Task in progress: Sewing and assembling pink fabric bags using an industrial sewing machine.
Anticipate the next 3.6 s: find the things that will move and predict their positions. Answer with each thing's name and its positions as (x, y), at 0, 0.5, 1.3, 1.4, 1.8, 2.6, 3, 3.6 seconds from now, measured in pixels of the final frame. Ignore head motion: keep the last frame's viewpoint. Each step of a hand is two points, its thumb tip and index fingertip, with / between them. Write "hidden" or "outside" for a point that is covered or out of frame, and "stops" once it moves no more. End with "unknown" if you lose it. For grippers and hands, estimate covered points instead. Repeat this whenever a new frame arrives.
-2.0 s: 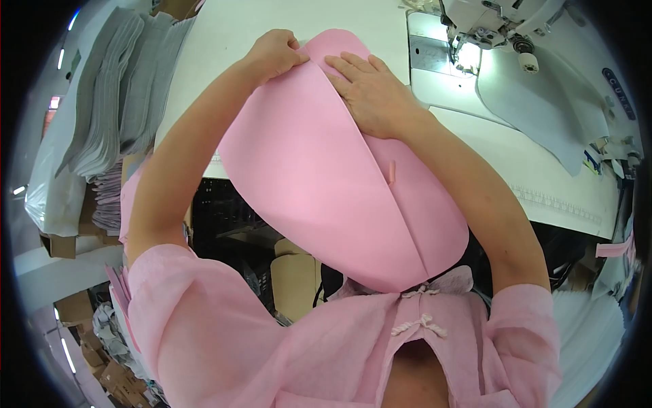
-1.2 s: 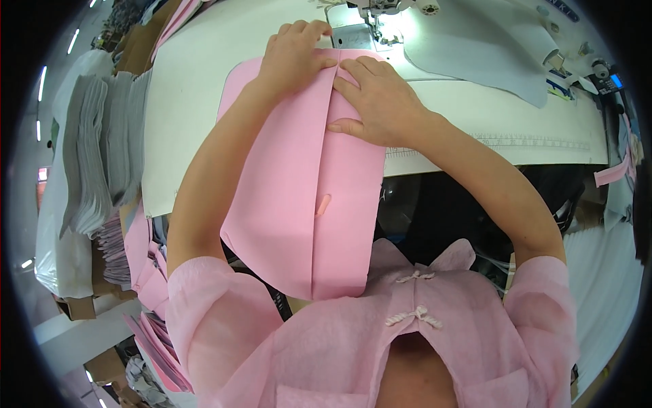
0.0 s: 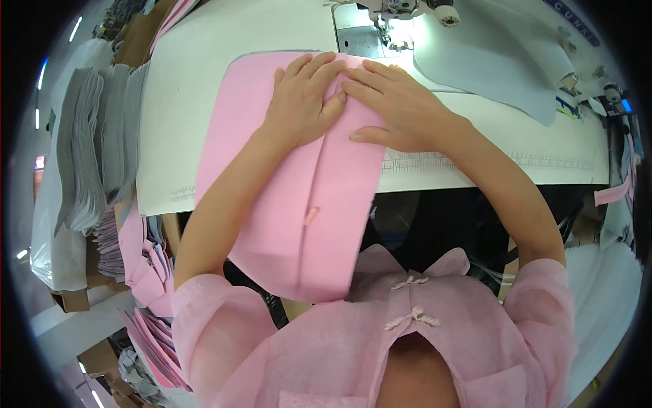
pink fabric bag panel with zipper: (288, 168) (276, 120) (275, 65) (273, 66) (266, 51) (261, 51) (253, 75) (269, 119)
gray lining sheet: (487, 61) (487, 61) (487, 61) (487, 61) (487, 61) (487, 61) (487, 61) (500, 67)
left hand: (337, 91)/(337, 62) (364, 71)/(365, 56) (374, 53)/(376, 50) (373, 51)/(377, 49) (372, 42)/(379, 39) (259, 65)/(244, 56) (238, 125)/(221, 114) (456, 90)/(478, 76)
right hand: (358, 133)/(350, 84) (388, 112)/(373, 83) (387, 114)/(381, 79) (385, 114)/(380, 79) (384, 105)/(378, 70) (367, 80)/(341, 60) (268, 104)/(251, 88) (300, 184)/(286, 175)

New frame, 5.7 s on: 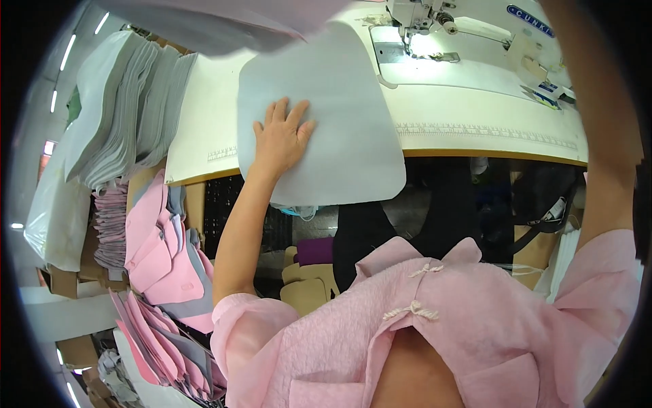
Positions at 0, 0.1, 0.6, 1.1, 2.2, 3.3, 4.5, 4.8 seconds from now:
pink fabric bag panel with zipper: (244, 20) (159, 22) (309, 136) (310, 127) (307, 139) (341, 147) (344, 137) (358, 123)
gray lining sheet: (321, 117) (320, 121) (236, 101) (236, 101) hidden (263, 89) (264, 81) (314, 119)
left hand: (309, 123)/(303, 102) (310, 119)/(302, 102) (184, 126)/(184, 116) (339, 38)/(339, 39) (328, 51)/(321, 55) (389, 60)/(382, 59) (376, 41)/(366, 31) (397, 231)/(419, 174)
right hand: (132, 15)/outside (187, 58)/(154, 30) (355, 119)/(329, 126) (355, 124)/(323, 124) (349, 136)/(327, 118) (421, 122)/(405, 96) (411, 105)/(406, 80) (438, 196)/(439, 178)

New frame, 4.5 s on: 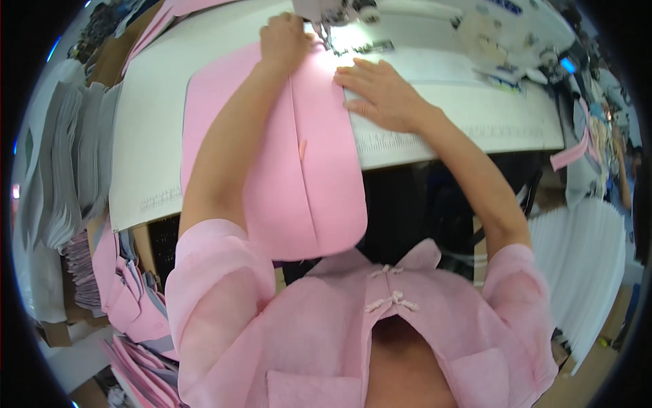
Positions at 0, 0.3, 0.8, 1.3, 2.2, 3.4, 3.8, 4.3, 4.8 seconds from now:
pink fabric bag panel with zipper: (277, 148) (282, 141) (271, 154) (278, 166) (269, 128) (270, 108) (268, 93) (251, 35) (245, 41)
gray lining sheet: (186, 102) (240, 137) (339, 203) (338, 227) (304, 237) (224, 196) (230, 190) (217, 115) (216, 122)
left hand: (309, 33)/(297, 23) (339, 248)/(356, 189) (305, 223)/(330, 207) (320, 230)/(341, 212) (346, 139)/(338, 104) (328, 156)/(339, 143) (332, 147)/(342, 135) (318, 75)/(324, 70) (317, 62)/(318, 60)
right hand: (346, 106)/(340, 77) (383, 205)/(383, 187) (338, 203)/(331, 204) (348, 213)/(337, 210) (371, 205)/(360, 194) (369, 140)/(360, 133) (371, 143)/(360, 136) (348, 69)/(341, 69) (345, 61)/(335, 57)

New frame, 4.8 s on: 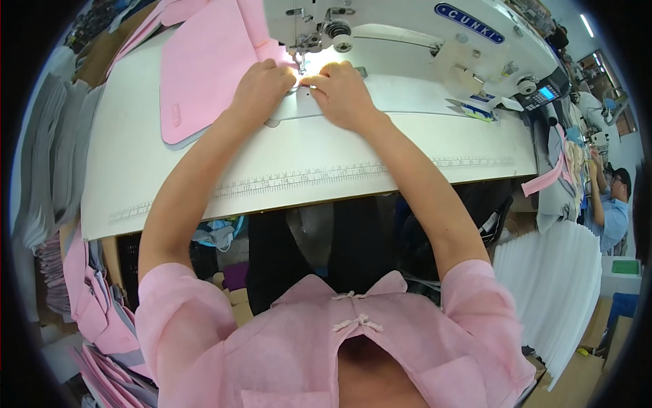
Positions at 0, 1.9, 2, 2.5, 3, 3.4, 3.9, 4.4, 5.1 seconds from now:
pink fabric bag panel with zipper: (219, 61) (217, 71) (218, 71) (211, 83) (209, 136) (210, 136) (212, 143) (215, 141) (223, 135)
gray lining sheet: (183, 143) hidden hidden hidden (282, 194) (289, 177) (294, 178) (318, 177) (312, 167)
left hand: (286, 88)/(288, 86) (286, 101)/(294, 95) (292, 102)/(290, 100) (299, 97)/(295, 97) (303, 107)/(299, 95) (285, 95)/(287, 91) (297, 105)/(296, 98) (306, 94)/(304, 92) (287, 187)/(293, 171)
right hand: (314, 88)/(305, 83) (295, 119)/(306, 103) (305, 109)/(310, 102) (322, 96)/(318, 95) unknown

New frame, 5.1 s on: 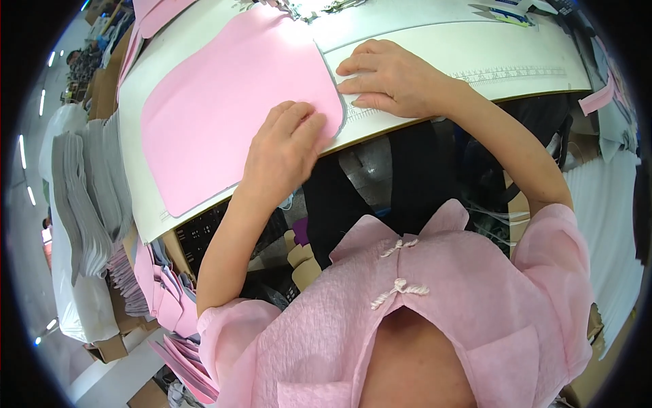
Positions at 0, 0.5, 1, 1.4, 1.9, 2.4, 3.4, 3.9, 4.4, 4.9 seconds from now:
pink fabric bag panel with zipper: (236, 107) (235, 106) (235, 107) (236, 111) (234, 116) (227, 119) (228, 116) (229, 107) stops
gray lining sheet: (340, 107) (330, 124) (331, 127) (331, 129) (332, 128) (321, 119) (325, 117) stops
left hand: (319, 134)/(320, 117) (309, 136)/(312, 124) (307, 136)/(312, 126) (310, 131)/(317, 114) (306, 133)/(316, 114) (287, 121)/(290, 101) (302, 123)/(308, 106) (302, 118)/(307, 105) (300, 118)/(307, 105) (310, 124)/(313, 112)
right hand: (357, 101)/(344, 88) (359, 106)/(347, 96) (361, 112)/(350, 101) (362, 112)/(346, 102) (356, 105)/(337, 96) (356, 102)/(341, 94) (353, 104)/(350, 100) (355, 93)/(353, 86) (360, 105)/(343, 102) (343, 104)/(332, 95)

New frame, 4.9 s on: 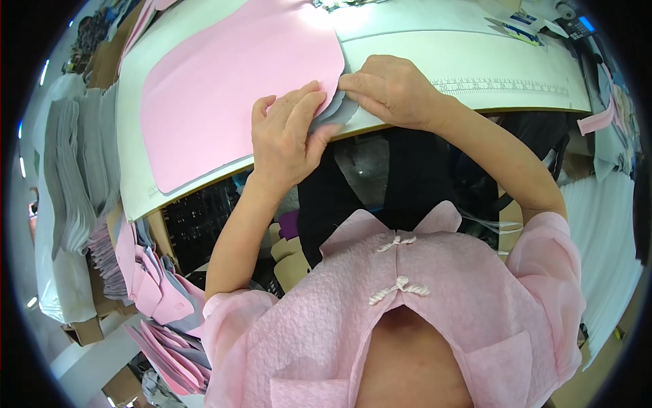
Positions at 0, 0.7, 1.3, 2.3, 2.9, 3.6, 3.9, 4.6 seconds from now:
pink fabric bag panel with zipper: (236, 87) (241, 83) (246, 86) (250, 92) (244, 94) (217, 51) (214, 38) (210, 71)
gray lining sheet: (336, 108) (334, 85) (350, 86) (217, 178) (221, 178) (199, 118) (196, 98) (219, 135)
left hand: (317, 110)/(322, 98) (306, 103)/(316, 99) (326, 113)/(334, 101) (346, 115)/(343, 101) (333, 118)/(347, 99) (313, 61)/(323, 50) (301, 27)/(313, 18) (302, 26)/(310, 18)
right hand: (352, 94)/(343, 84) (324, 42)/(323, 36) (330, 38)/(332, 35) (363, 155)/(351, 125) (391, 138)/(371, 95) (347, 70)/(342, 46) (330, 42)/(327, 20) (334, 28)/(334, 20)

